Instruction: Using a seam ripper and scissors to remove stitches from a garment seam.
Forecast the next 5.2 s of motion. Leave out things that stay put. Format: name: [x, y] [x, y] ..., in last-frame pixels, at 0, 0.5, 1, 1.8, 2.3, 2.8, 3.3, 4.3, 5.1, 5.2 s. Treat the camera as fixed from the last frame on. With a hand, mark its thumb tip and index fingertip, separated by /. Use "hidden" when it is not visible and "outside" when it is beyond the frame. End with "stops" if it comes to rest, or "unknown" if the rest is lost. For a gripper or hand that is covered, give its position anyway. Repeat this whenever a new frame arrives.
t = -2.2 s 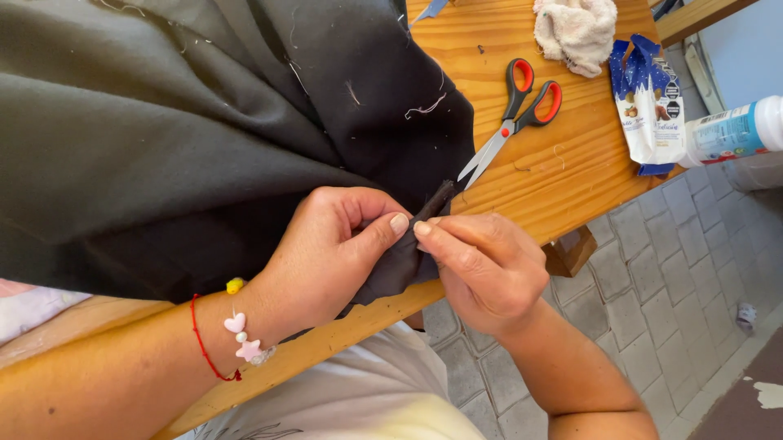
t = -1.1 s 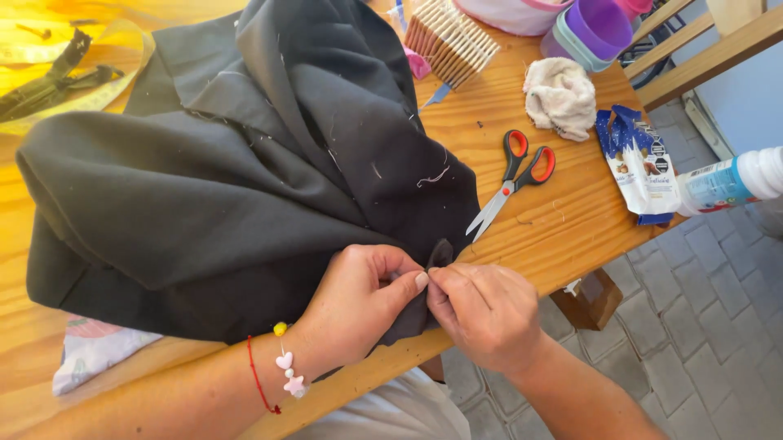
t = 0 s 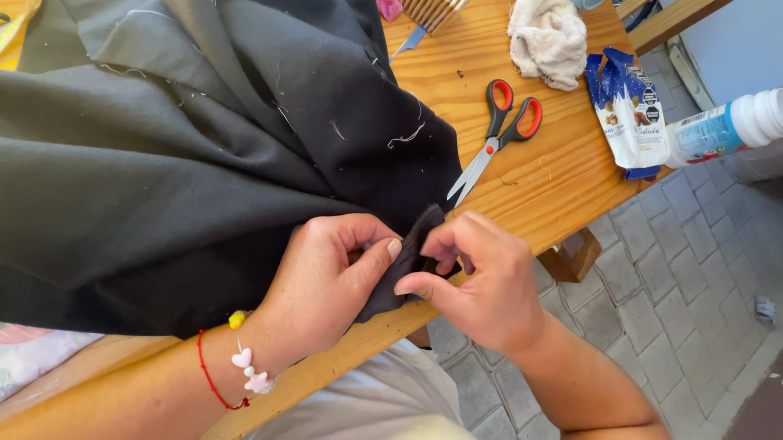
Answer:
left hand: [394, 246]/[396, 273] [382, 256]/[419, 232] [415, 236]/[432, 241] [380, 206]/[406, 214] [382, 277]/[394, 263] [367, 259]/[360, 271] [368, 263]/[376, 283] [367, 265]/[383, 271] [362, 271]/[376, 275] [361, 265]/[382, 275]
right hand: [395, 283]/[434, 263] [415, 268]/[433, 272] [438, 258]/[450, 264] [444, 284]/[464, 278] [448, 205]/[450, 211] [357, 328]/[351, 295] [393, 262]/[392, 253] [391, 267]/[405, 257] [440, 217]/[436, 219] [460, 205]/[455, 204]

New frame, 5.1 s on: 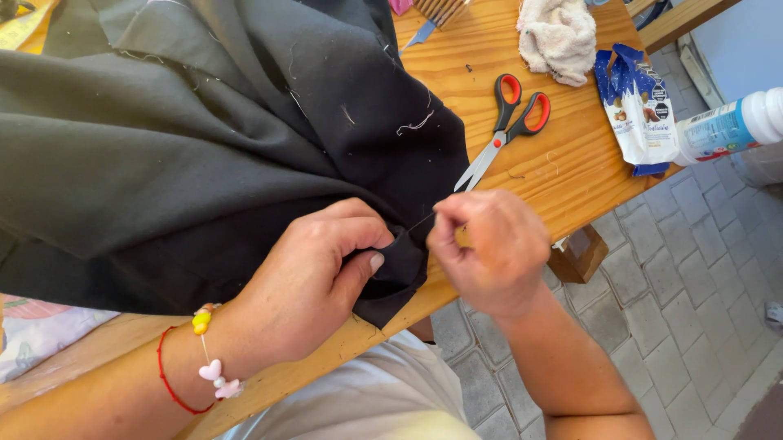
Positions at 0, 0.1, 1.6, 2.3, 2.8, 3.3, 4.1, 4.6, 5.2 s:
left hand: [370, 257]/[384, 262] [369, 251]/[390, 261] [370, 310]/[368, 318] [388, 259]/[387, 276] [380, 244]/[402, 249] [391, 242]/[396, 259] [391, 241]/[395, 261] [394, 231]/[362, 270] [388, 222]/[368, 249]
right hand: [448, 206]/[444, 207] [468, 194]/[463, 193] [497, 180]/[515, 184] [466, 201]/[456, 183] [413, 247]/[417, 240] [416, 243]/[403, 249] [417, 245]/[408, 258] [403, 243]/[403, 251] [394, 326]/[378, 342]

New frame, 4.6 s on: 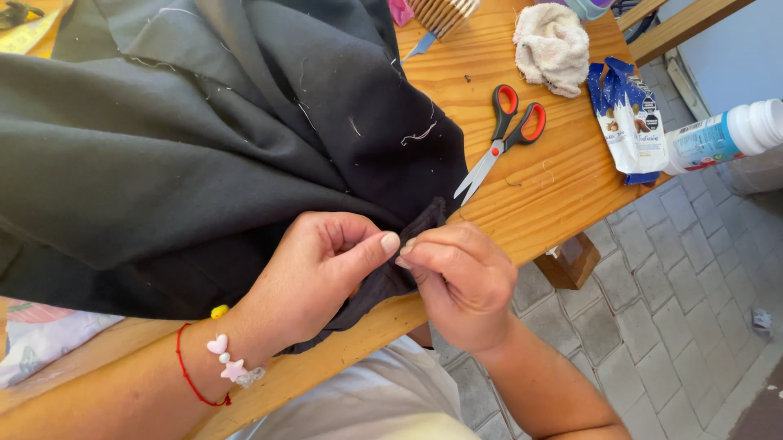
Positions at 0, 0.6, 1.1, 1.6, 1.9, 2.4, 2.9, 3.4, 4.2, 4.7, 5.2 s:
left hand: [397, 238]/[365, 277] [390, 229]/[371, 256] [358, 276]/[380, 283] [386, 271]/[371, 284] [385, 274]/[390, 285] [369, 267]/[396, 270] [394, 276]/[395, 283] [416, 295]/[384, 303] [358, 258]/[376, 245] [395, 246]/[382, 260] [382, 257]/[377, 269]
right hand: [406, 250]/[407, 258] [398, 332]/[382, 347] [454, 212]/[463, 204] [339, 338]/[346, 331] [409, 281]/[421, 258] [404, 279]/[423, 279] [411, 271]/[428, 276] [405, 311]/[403, 305] [422, 272]/[409, 250] [392, 254]/[375, 238] [399, 267]/[412, 253]

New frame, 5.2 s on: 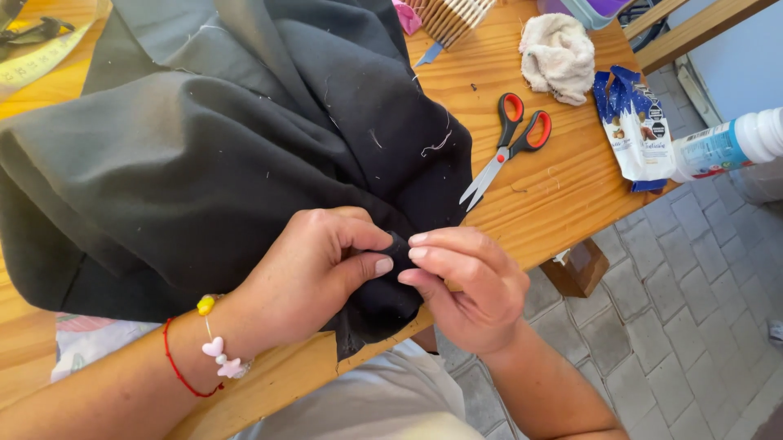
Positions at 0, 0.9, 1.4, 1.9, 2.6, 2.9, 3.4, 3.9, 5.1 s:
left hand: [389, 261]/[384, 273] [393, 271]/[389, 280] [391, 274]/[376, 289] [382, 265]/[397, 269] [385, 263]/[388, 274] [381, 267]/[394, 276] [382, 266]/[381, 281] [392, 270]/[365, 289] [398, 252]/[399, 259]
right hand: [405, 271]/[418, 257] [405, 254]/[403, 256] [405, 248]/[400, 250] [441, 228]/[435, 226] [461, 207]/[455, 210] [392, 259]/[410, 243] [395, 255]/[417, 257] [411, 242]/[426, 246] [511, 159]/[492, 170]

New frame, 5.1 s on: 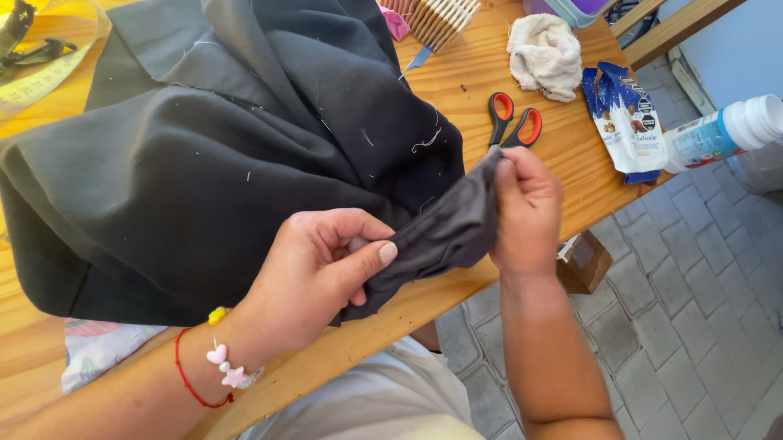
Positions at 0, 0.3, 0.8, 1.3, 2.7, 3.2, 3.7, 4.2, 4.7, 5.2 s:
left hand: [394, 249]/[396, 256] [381, 242]/[402, 252] [379, 242]/[401, 250] [378, 242]/[401, 249] [374, 245]/[374, 252] [372, 246]/[372, 246] [374, 253]/[370, 250] [372, 239]/[384, 242] [384, 247]/[380, 253] [373, 248]/[371, 249]
right hand: [501, 156]/[484, 167] [522, 209]/[511, 216] [420, 245]/[405, 252] [404, 248]/[408, 252] [409, 252]/[429, 237] [393, 238]/[407, 247] [386, 249]/[400, 254] [418, 230]/[421, 209] [412, 232]/[413, 243] [391, 246]/[391, 257]

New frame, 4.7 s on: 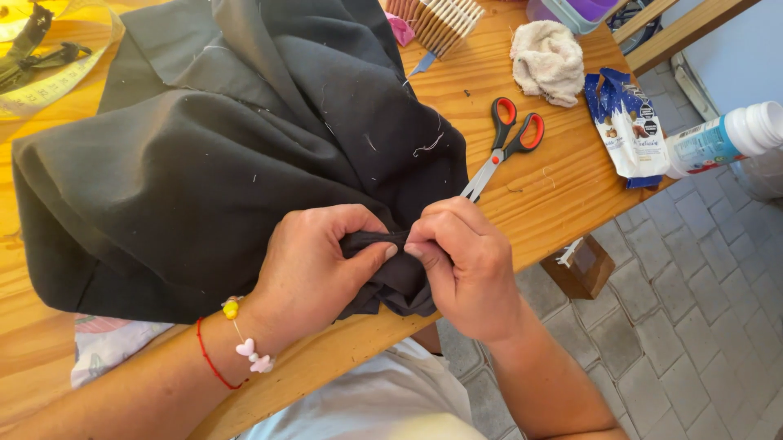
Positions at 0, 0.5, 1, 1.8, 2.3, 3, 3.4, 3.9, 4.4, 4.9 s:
left hand: [386, 249]/[383, 255] [375, 249]/[373, 250] [378, 257]/[364, 265] [373, 237]/[397, 255] [402, 245]/[419, 232] [400, 243]/[408, 216] [382, 258]/[397, 271] [399, 269]/[389, 276] [384, 253]/[390, 271] [407, 281]/[392, 281]
right hand: [414, 234]/[415, 245] [393, 247]/[393, 258] [403, 252]/[398, 263] [420, 242]/[416, 244] [409, 253]/[410, 262] [411, 258]/[407, 264] [404, 266]/[407, 279] [415, 259]/[413, 269] [419, 256]/[406, 249] [414, 249]/[410, 251]

